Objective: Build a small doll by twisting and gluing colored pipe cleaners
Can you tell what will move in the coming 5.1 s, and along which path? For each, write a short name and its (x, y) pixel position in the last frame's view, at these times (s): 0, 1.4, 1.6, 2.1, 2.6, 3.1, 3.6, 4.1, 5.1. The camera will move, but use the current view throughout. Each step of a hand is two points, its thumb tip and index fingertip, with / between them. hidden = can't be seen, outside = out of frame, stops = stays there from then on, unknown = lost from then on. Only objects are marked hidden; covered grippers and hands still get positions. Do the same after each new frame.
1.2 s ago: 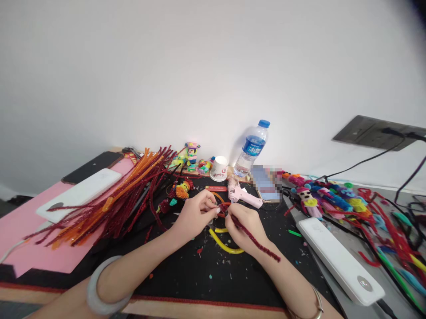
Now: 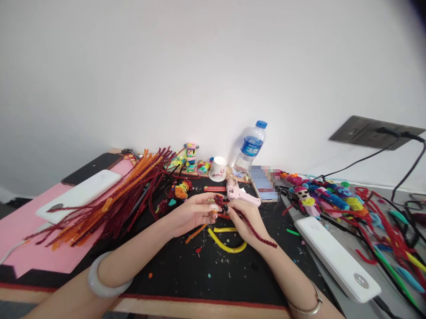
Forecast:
small doll with dark red pipe cleaner: (219, 205) (215, 202) (205, 194) (204, 189) (204, 191) (204, 191) (204, 191) (204, 191) (214, 197)
left hand: (217, 208)/(223, 199) (213, 198)/(218, 191) (207, 190)/(209, 184) (206, 190)/(206, 185) (205, 189)/(203, 190) (205, 190)/(203, 190) (205, 189)/(202, 188) (206, 190)/(207, 183) (211, 195)/(213, 186)
right hand: (229, 208)/(227, 215) (223, 214)/(219, 213) (242, 199)/(239, 188) (244, 196)/(244, 184) (233, 205)/(233, 203) (232, 205)/(233, 204) (233, 204)/(233, 202) (243, 200)/(242, 186) (229, 207)/(233, 219)

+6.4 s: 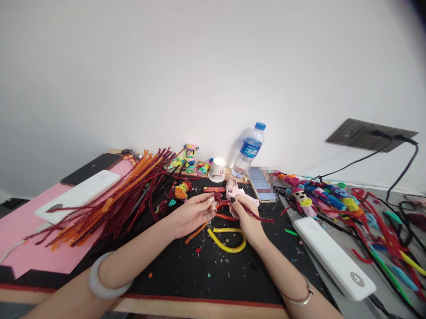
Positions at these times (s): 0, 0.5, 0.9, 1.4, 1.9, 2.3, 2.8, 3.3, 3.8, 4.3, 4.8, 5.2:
small doll with dark red pipe cleaner: (217, 201) (217, 202) (217, 203) (219, 203) (222, 217) (223, 213) (221, 208) (224, 209) (218, 204) stops
left hand: (213, 203)/(214, 196) (214, 204)/(218, 195) (215, 206)/(219, 198) (215, 208)/(220, 198) (224, 230)/(224, 221) (223, 215)/(215, 212) (220, 205)/(222, 202) (224, 211)/(223, 207) (218, 205)/(218, 197) (217, 202)/(218, 203) (217, 208)/(218, 203) (218, 204)/(220, 196)
right hand: (233, 199)/(233, 213) (232, 198)/(230, 207) (233, 198)/(231, 208) (227, 202)/(228, 212) (222, 211)/(225, 221) (230, 209)/(236, 224) (230, 211)/(231, 222) (233, 210)/(233, 219) (227, 210)/(222, 213) (225, 211)/(218, 214) (225, 214)/(221, 218) (226, 213)/(224, 219)

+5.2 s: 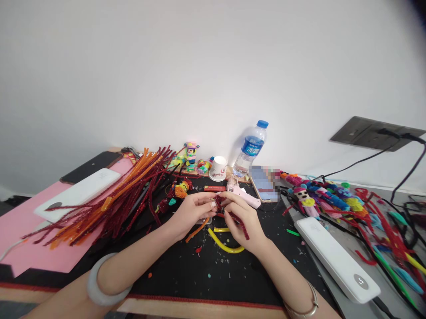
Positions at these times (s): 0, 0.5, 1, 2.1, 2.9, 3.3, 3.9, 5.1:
small doll with dark red pipe cleaner: (218, 205) (221, 206) (220, 207) (220, 205) (220, 204) (208, 189) (205, 189) (204, 188)
pink hot glue gun: (239, 192) (239, 192) (239, 192) (239, 192) (239, 192) (235, 191) (241, 190) (234, 200)
left hand: (218, 204)/(221, 196) (218, 201)/(223, 198) (221, 210)/(222, 201) (217, 212)/(221, 201) (218, 201)/(220, 199) (209, 189)/(211, 186) (206, 187)/(207, 185) (205, 186)/(205, 183)
right hand: (227, 213)/(225, 219) (231, 215)/(234, 222) (228, 216)/(230, 223) (231, 214)/(231, 223) (229, 214)/(228, 221) (235, 204)/(231, 189) (240, 197)/(240, 189) (231, 207)/(230, 203)

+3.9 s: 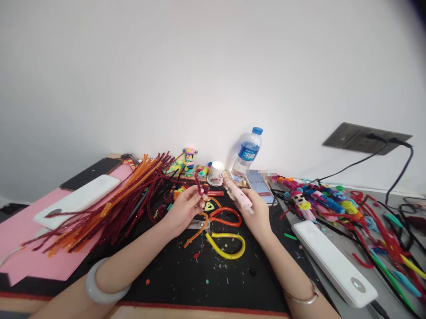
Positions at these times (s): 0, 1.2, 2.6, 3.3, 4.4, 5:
small doll with dark red pipe cleaner: (203, 194) (202, 193) (217, 207) (219, 210) (220, 213) (211, 196)
pink hot glue gun: (238, 194) (231, 204) (234, 199) stops
left hand: (204, 192)/(204, 189) (202, 191)/(203, 188) (214, 205)/(223, 199) (219, 216)/(218, 209) (219, 218)/(217, 212) (206, 196)/(204, 192)
right hand: (237, 201)/(237, 193) (228, 211)/(227, 207) (229, 205)/(232, 220) (230, 203)/(232, 216) (227, 204)/(229, 212) (225, 207)/(226, 215)

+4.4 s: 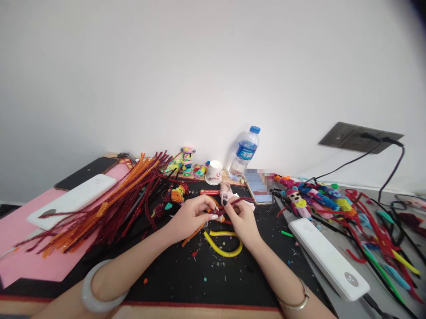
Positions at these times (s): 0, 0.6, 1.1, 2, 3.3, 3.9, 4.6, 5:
small doll with dark red pipe cleaner: (218, 212) (209, 195) (207, 197) (202, 196) (198, 195) (198, 195) (199, 195) (202, 197)
pink hot glue gun: (231, 197) (231, 197) (231, 197) (229, 197) (223, 208) (225, 207) (231, 195) (231, 196)
left hand: (217, 217)/(215, 211) (204, 195)/(202, 191) (206, 195)/(201, 192) (204, 195)/(201, 192) (200, 194)/(200, 191) (200, 193)/(200, 191) (201, 193)/(199, 190) (203, 194)/(201, 191)
right hand: (224, 203)/(226, 211) (223, 205)/(224, 213) (213, 219)/(211, 222) (235, 207)/(234, 193) (225, 214)/(225, 208) (226, 212)/(226, 207) (236, 203)/(235, 192) (232, 202)/(232, 193)

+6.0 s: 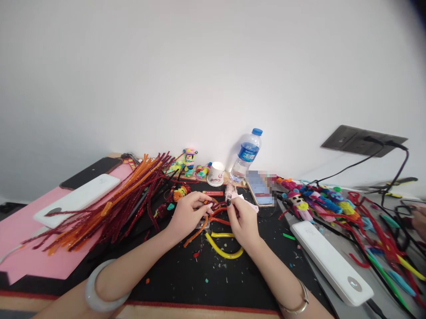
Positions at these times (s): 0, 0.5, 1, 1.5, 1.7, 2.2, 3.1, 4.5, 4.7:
small doll with dark red pipe cleaner: (214, 207) (217, 211) (219, 212) (215, 206) (213, 204) (212, 202) (210, 201) (199, 196) (199, 196)
pink hot glue gun: (235, 197) (235, 197) (235, 197) (235, 197) (235, 197) (235, 197) (235, 197) (228, 204) (228, 204)
left hand: (211, 205)/(212, 202) (214, 209)/(216, 207) (215, 211)/(217, 211) (213, 205)/(213, 199) (210, 200)/(211, 196) (209, 197)/(207, 196) (205, 200)/(207, 201) (200, 194)/(202, 194) (199, 195)/(202, 194)
right hand: (231, 205)/(229, 212) (232, 202)/(230, 207) (232, 203)/(235, 213) (228, 205)/(232, 217) (225, 207)/(229, 218) (218, 217)/(221, 227) (223, 216)/(220, 224) (229, 209)/(229, 208) (229, 210)/(229, 210)

